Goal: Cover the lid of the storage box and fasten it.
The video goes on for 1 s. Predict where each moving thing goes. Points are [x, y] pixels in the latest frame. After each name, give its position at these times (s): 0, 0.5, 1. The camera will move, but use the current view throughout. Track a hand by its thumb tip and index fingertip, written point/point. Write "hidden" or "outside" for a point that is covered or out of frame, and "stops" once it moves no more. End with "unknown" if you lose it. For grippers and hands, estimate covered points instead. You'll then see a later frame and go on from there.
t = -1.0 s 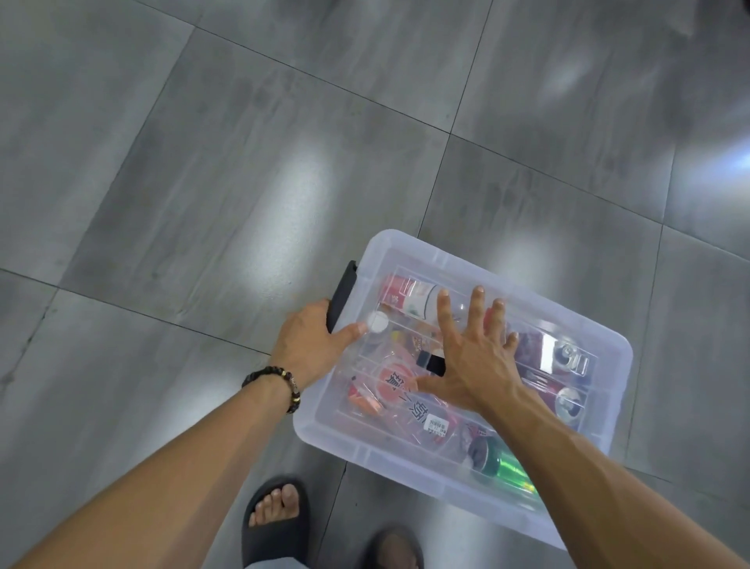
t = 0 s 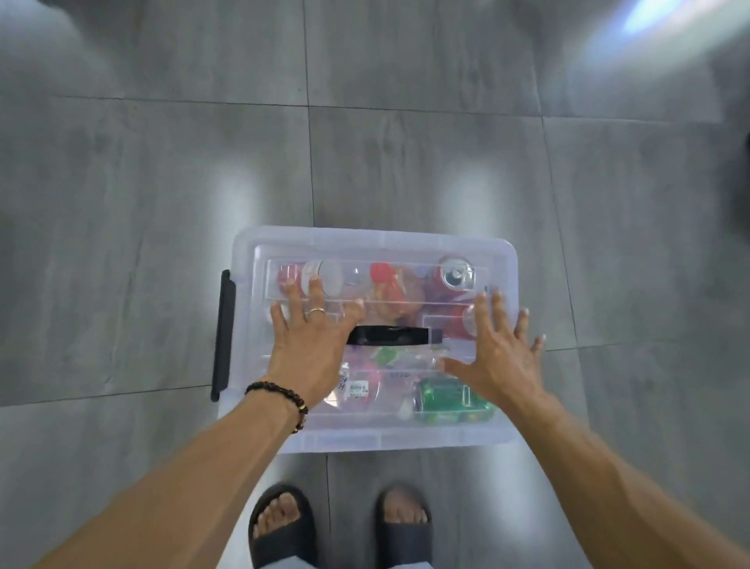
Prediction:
left hand: [315, 347]/[357, 291] [436, 373]/[466, 293] [434, 372]/[466, 291]
right hand: [435, 357]/[484, 290] [493, 347]/[509, 288] [487, 329]/[496, 327]

